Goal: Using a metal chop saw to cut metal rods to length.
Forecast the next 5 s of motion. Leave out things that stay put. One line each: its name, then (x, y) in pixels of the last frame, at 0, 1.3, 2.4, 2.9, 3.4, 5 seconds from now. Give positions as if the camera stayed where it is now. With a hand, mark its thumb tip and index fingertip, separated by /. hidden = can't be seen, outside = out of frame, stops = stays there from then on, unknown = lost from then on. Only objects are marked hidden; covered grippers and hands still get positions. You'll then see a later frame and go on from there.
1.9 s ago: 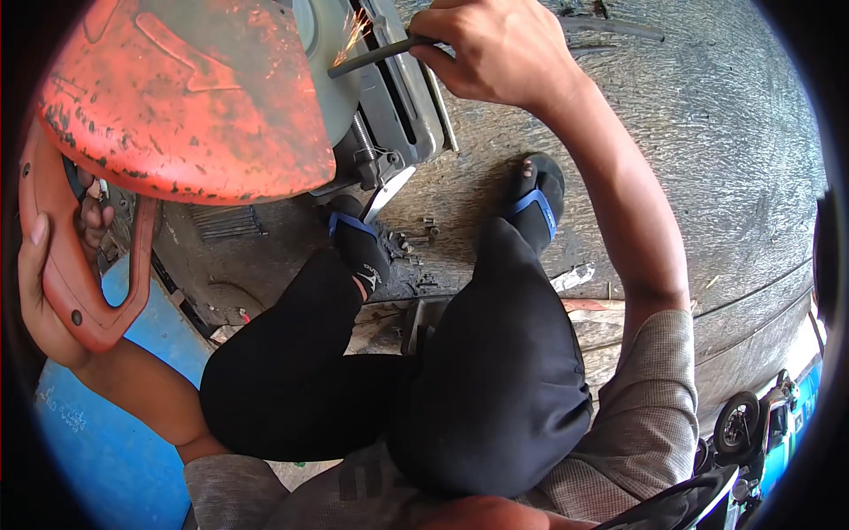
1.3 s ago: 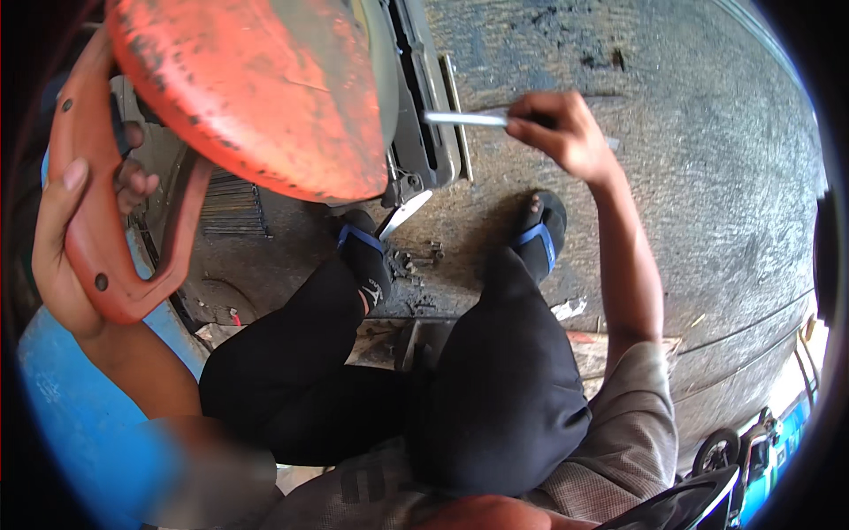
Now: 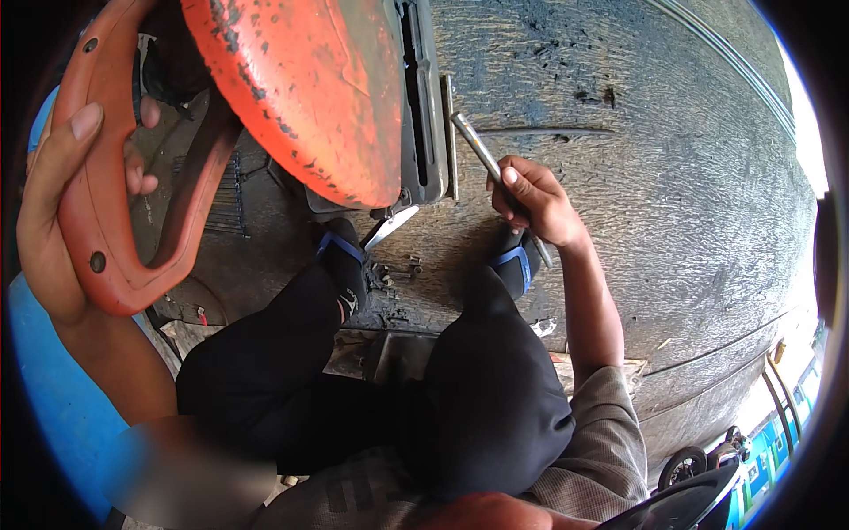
short steel rod: (501, 183) (460, 169) (486, 138) (488, 140) (513, 110) (527, 101)
red metal chop saw: (279, 113) (263, 103) (262, 107) (272, 108) (264, 104) (274, 104)
left hand: (92, 103)/(136, 67) (66, 124)/(100, 96) (65, 125)/(107, 96) unknown
right hand: (508, 166)/(492, 191) (443, 157)/(459, 166) (472, 137)/(483, 136) (465, 137)/(481, 133) (466, 105)/(480, 96) (479, 97)/(489, 94)

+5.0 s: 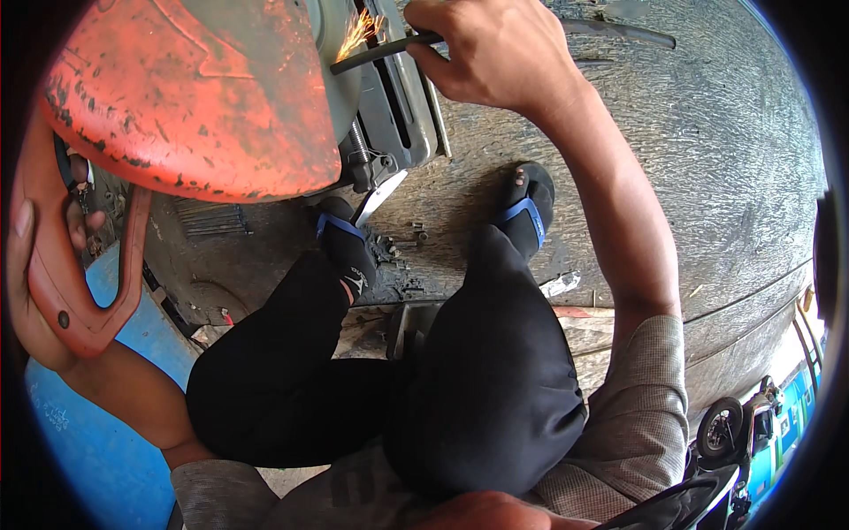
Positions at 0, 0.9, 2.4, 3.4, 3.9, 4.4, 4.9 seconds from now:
short steel rod: (491, 29) hidden (53, 345) hidden hidden hidden hidden
red metal chop saw: (206, 109) hidden (122, 508) stops

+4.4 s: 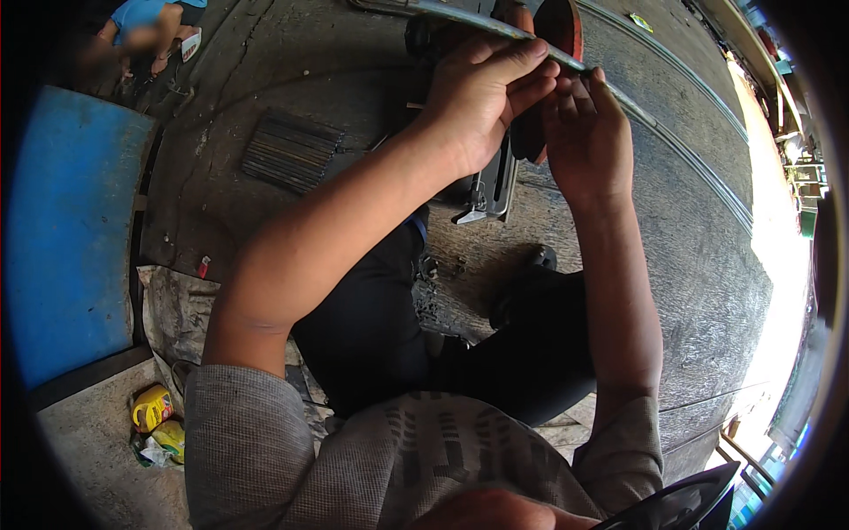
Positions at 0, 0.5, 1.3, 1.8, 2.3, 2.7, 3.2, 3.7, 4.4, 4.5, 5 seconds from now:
short steel rod: (537, 44) (546, 53) (676, 104) (556, 189) (531, 191) stops
red metal chop saw: (533, 86) (533, 86) (533, 86) (533, 86) (485, 85) (466, 81) (459, 80) (461, 83) (452, 83) (455, 83) (471, 90)
left hand: (534, 43)/(542, 43) (550, 50)/(552, 51) (626, 267)/(636, 211) (524, 29)/(502, 41) (492, 7)/(481, 16) outside/(472, 10) outside/(464, 8) (470, 1)/(470, 10) outside/(454, 0) outside/(456, 0) (487, 7)/(479, 20)
right hand: (601, 76)/(582, 68) (599, 78)/(577, 68) (699, 97)/(682, 90) (558, 185)/(545, 191) (536, 190)/(521, 197) (530, 185)/(518, 196) (523, 185)/(516, 199) (522, 184)/(519, 194) (524, 185)/(526, 181) (527, 185)/(527, 183) (534, 182)/(520, 199)

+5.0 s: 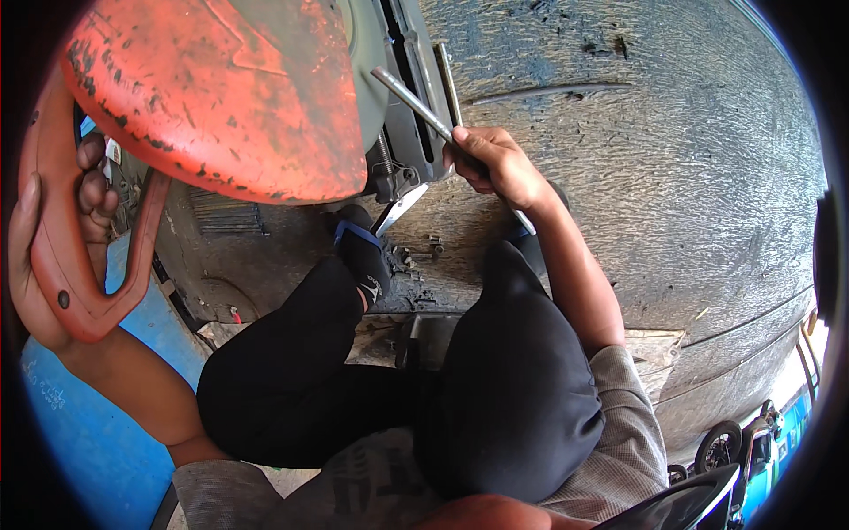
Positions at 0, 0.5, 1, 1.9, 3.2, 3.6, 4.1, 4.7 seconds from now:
short steel rod: (455, 146) (448, 143) (443, 144) (471, 132) (439, 140) (471, 124) (450, 144) (435, 145)
left hand: (38, 183)/(84, 121) (41, 191)/(83, 141) (36, 198)/(80, 142) (39, 186)/(84, 129) (44, 189)/(88, 143) (41, 194)/(92, 142) (37, 196)/(87, 135) (41, 195)/(88, 135)
right hand: (459, 128)/(449, 166) (447, 137)/(439, 165) (433, 143)/(444, 156) (479, 119)/(461, 153) (430, 140)/(441, 149) (471, 114)/(460, 134) (451, 130)/(440, 156) (427, 142)/(437, 154)

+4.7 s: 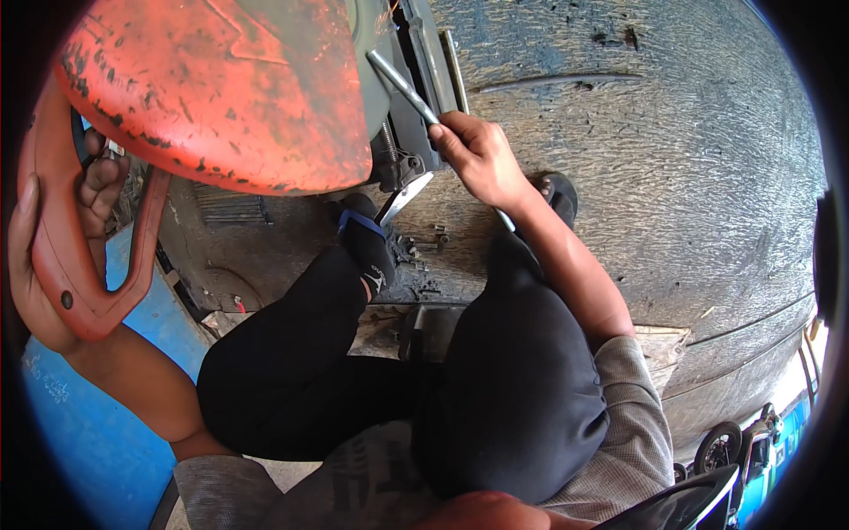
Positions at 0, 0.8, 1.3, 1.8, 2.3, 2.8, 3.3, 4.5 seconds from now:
short steel rod: (442, 132) (452, 133) (452, 133) (461, 124) (499, 110) (502, 99) (535, 66) (536, 55)
right hand: (433, 130)/(443, 142) (435, 132)/(446, 128) (437, 130)/(451, 131) (445, 125)/(462, 125) (477, 104)/(487, 94) (480, 97)/(494, 92) (499, 67)/(515, 62) (495, 54)/(513, 55)

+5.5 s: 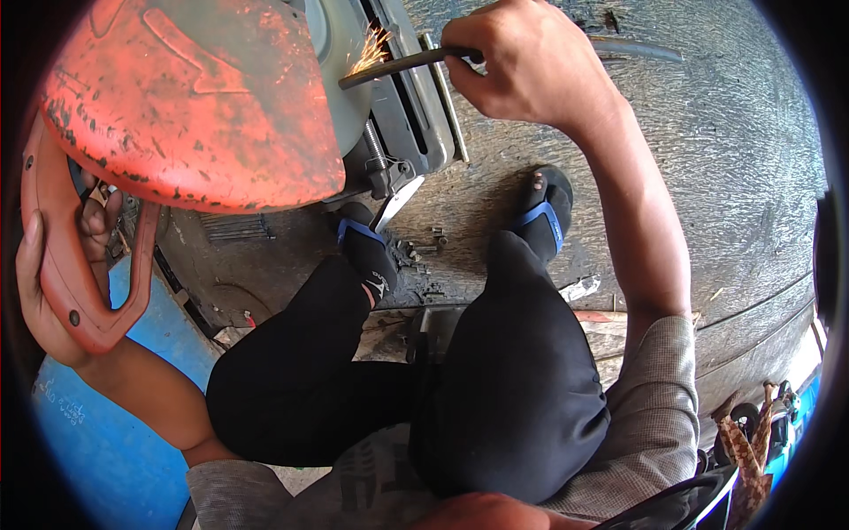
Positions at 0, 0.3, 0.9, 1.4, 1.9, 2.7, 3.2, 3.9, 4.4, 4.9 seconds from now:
short steel rod: (504, 48) (503, 46) (502, 45) (494, 42) (674, 125) hidden hidden hidden hidden (103, 397)
red metal chop saw: (202, 119) (202, 119) (202, 119) (201, 118) (174, 66) (164, 58) stops
right hand: (469, 61)/(487, 56) (467, 56)/(486, 51) (464, 57)/(488, 53) (456, 48)/(458, 40) (628, 131)/(641, 94) unknown

